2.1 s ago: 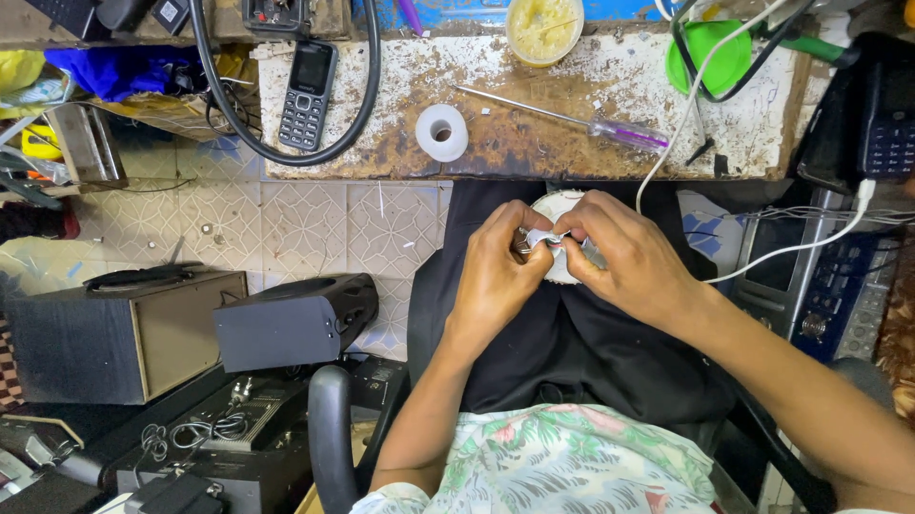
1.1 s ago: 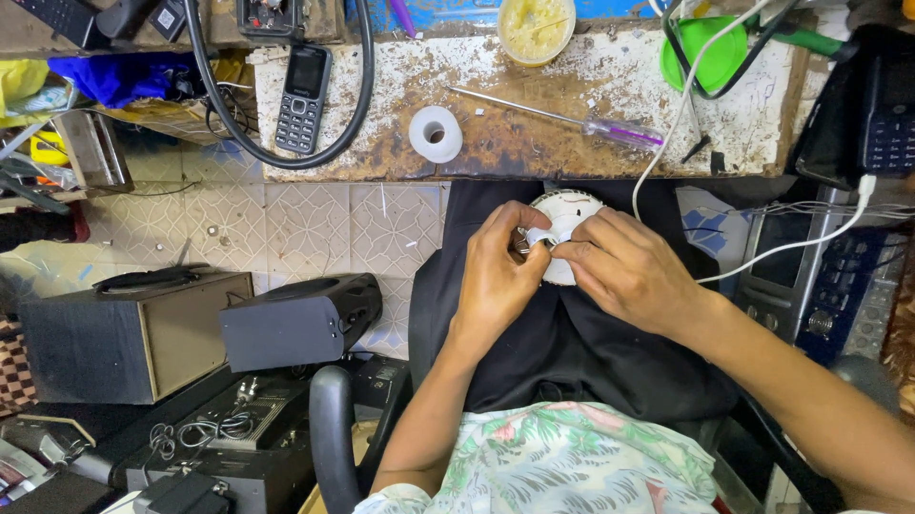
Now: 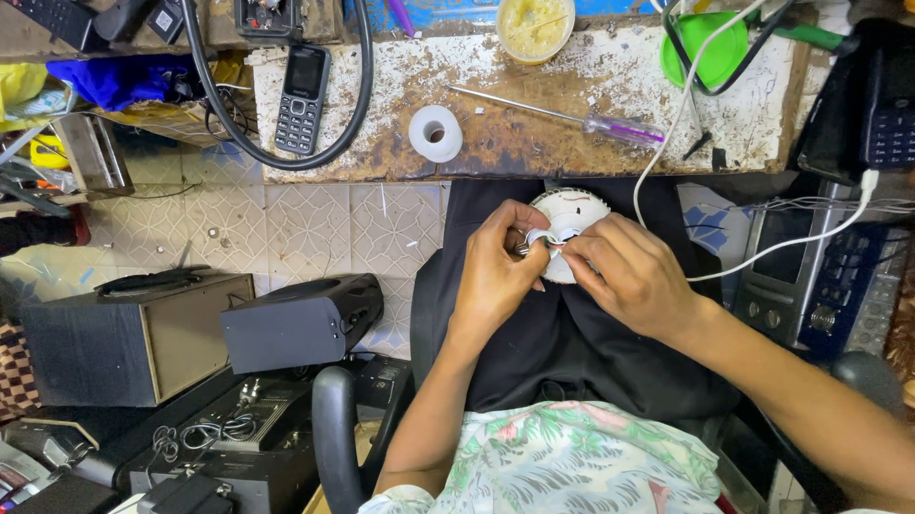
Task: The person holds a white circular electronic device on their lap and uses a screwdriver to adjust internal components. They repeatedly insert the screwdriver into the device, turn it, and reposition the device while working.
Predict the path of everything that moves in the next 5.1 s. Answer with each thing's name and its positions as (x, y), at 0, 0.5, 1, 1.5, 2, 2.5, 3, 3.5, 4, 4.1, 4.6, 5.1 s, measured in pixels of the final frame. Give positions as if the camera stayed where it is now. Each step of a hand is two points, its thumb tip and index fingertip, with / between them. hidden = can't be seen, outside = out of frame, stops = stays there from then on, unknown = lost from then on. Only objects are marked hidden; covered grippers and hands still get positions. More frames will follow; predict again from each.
purple-handled screwdriver: (566, 120) (566, 120) (566, 120) (566, 120) (566, 120) (566, 120) (566, 120) (566, 120) (568, 122) (567, 122) (575, 126) (657, 305)
right hand: (565, 251)/(568, 251) (564, 251)/(564, 252) (565, 250)/(566, 246) (564, 250)/(567, 247) (569, 248)/(566, 242) (557, 243)/(568, 240) (563, 244)/(576, 248) (565, 243)/(571, 242) (601, 146)/(605, 119) (595, 141)/(599, 110) (611, 148)/(619, 127) (703, 348)/(727, 319)

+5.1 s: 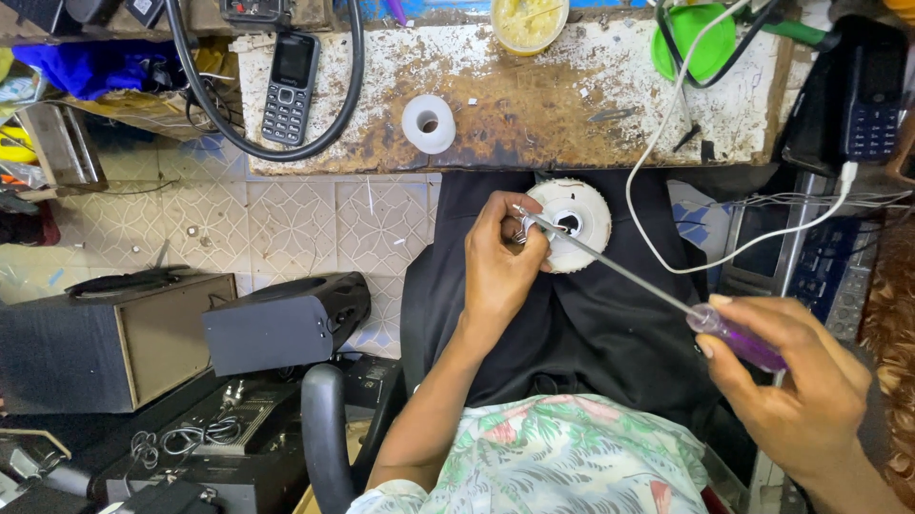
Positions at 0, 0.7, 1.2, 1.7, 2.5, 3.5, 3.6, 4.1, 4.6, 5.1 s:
purple-handled screwdriver: (658, 293) (670, 343) (645, 352) (633, 349) (611, 352) (608, 342) (607, 342) (610, 335) (615, 334) (609, 307)
right hand: (704, 334)/(727, 304) (694, 394)/(741, 392) (665, 393)/(700, 393) (646, 389)/(674, 389) (617, 394)/(636, 390) (606, 389)/(633, 370) (608, 386)/(634, 369) (612, 376)/(639, 362) (616, 373)/(649, 366) (620, 340)/(660, 350)

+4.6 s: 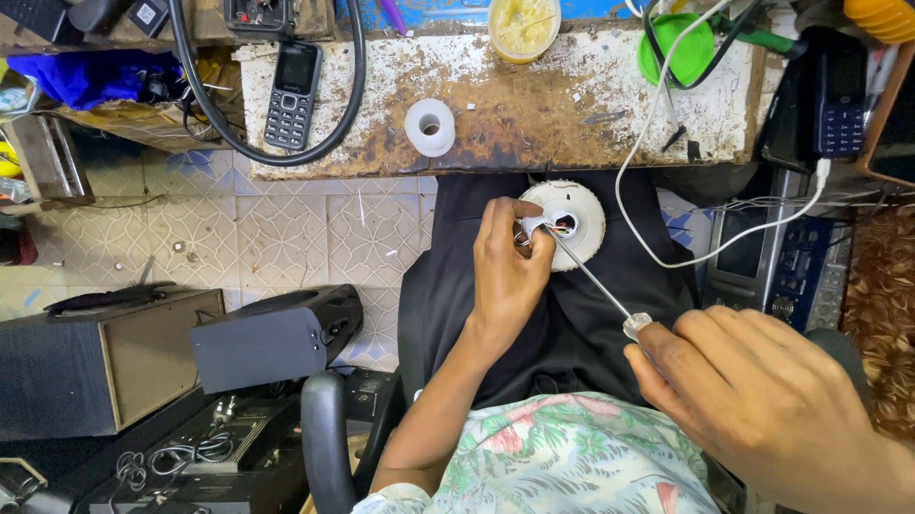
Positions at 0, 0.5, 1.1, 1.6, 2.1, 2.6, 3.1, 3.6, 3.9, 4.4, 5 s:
purple-handled screwdriver: (622, 311) (614, 285) (622, 272) (629, 256) (625, 244) (621, 235) (616, 226) (617, 223) (612, 220) (623, 220) (621, 223)
right hand: (623, 350)/(655, 342) (626, 318)/(664, 326) (664, 315)/(640, 282) (674, 312)/(636, 291) (659, 310)/(629, 293) (635, 257)/(597, 234) (675, 235)/(650, 232) (678, 231)/(658, 229) (647, 247)/(609, 232) (674, 244)/(656, 242) (657, 270)/(638, 247)

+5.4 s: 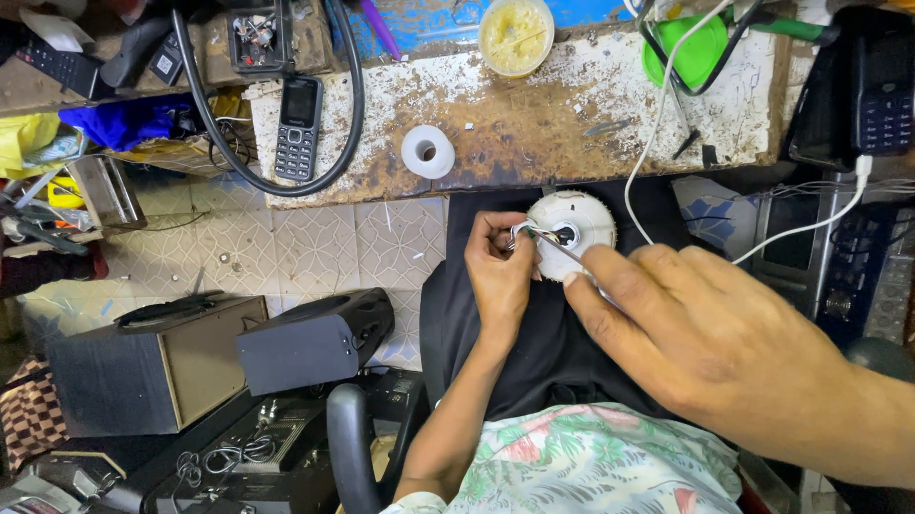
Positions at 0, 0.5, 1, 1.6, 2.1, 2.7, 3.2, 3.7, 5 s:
purple-handled screwdriver: (579, 260) (587, 263) (589, 270) (633, 283) (632, 281) (631, 294) (637, 281) (687, 259) (546, 104)
left hand: (523, 237)/(522, 226) (522, 237)/(523, 226) (519, 233)/(518, 220) (518, 223)/(543, 225) (515, 217)/(538, 229) (512, 214)/(539, 227) (513, 215)/(534, 231) (519, 205)/(537, 205) (560, 230)/(577, 203)
right hand: (620, 310)/(583, 277) (615, 315)/(598, 293) (584, 310)/(612, 290) (651, 327)/(671, 303) (660, 321)/(675, 287) (649, 331)/(655, 286) (660, 299)/(651, 295) (728, 284)/(703, 271) (585, 220)/(575, 190)

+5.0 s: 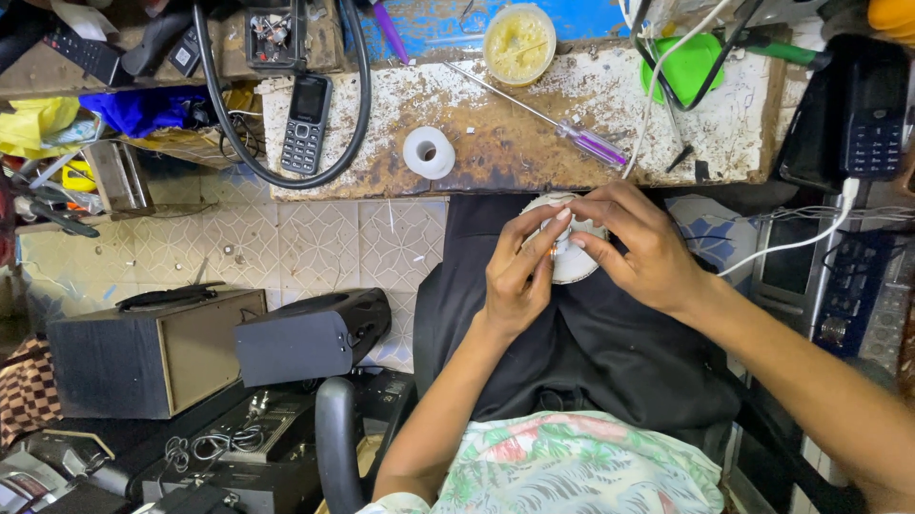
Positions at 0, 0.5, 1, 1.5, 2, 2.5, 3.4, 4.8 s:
white circular electronic device: (565, 240) (568, 243) (569, 242) (571, 241) (572, 242) (571, 241) (572, 245) (565, 269)
left hand: (549, 239)/(565, 213) (557, 245)/(562, 228) (564, 242)/(568, 218) (574, 241)/(574, 212) (576, 242)/(572, 212) (574, 242)/(568, 213) (573, 245)/(577, 199) (581, 262)/(564, 186)
right hand: (574, 231)/(565, 202) (566, 254)/(569, 212) (571, 252)/(571, 218) (576, 246)/(581, 214) (577, 246)/(581, 214) (576, 243)/(579, 212) (592, 234)/(581, 203) (575, 243)/(579, 221)

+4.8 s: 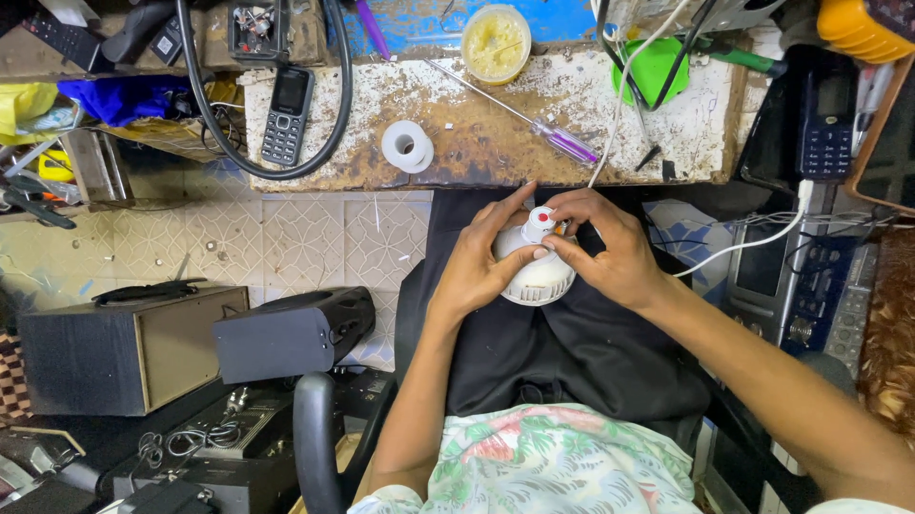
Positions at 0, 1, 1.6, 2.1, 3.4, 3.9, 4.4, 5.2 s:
purple-handled screwdriver: (520, 116) (520, 116) (520, 116) (520, 116) (531, 117) (582, 166) (587, 196) (596, 233)
left hand: (549, 253)/(534, 180) (550, 251)/(536, 191) (552, 253)/(537, 195) (549, 248)/(535, 195) (369, 60)/(369, 57) (345, 67)/(364, 54) (352, 47)/(356, 25) (464, 155)/(475, 140)
right hand: (544, 235)/(547, 214) (544, 235)/(545, 221) (547, 230)/(543, 225) (550, 226)/(545, 218) (592, 158)/(596, 127) (644, 219)/(625, 204) (652, 248)/(630, 234) (667, 282)/(646, 255)

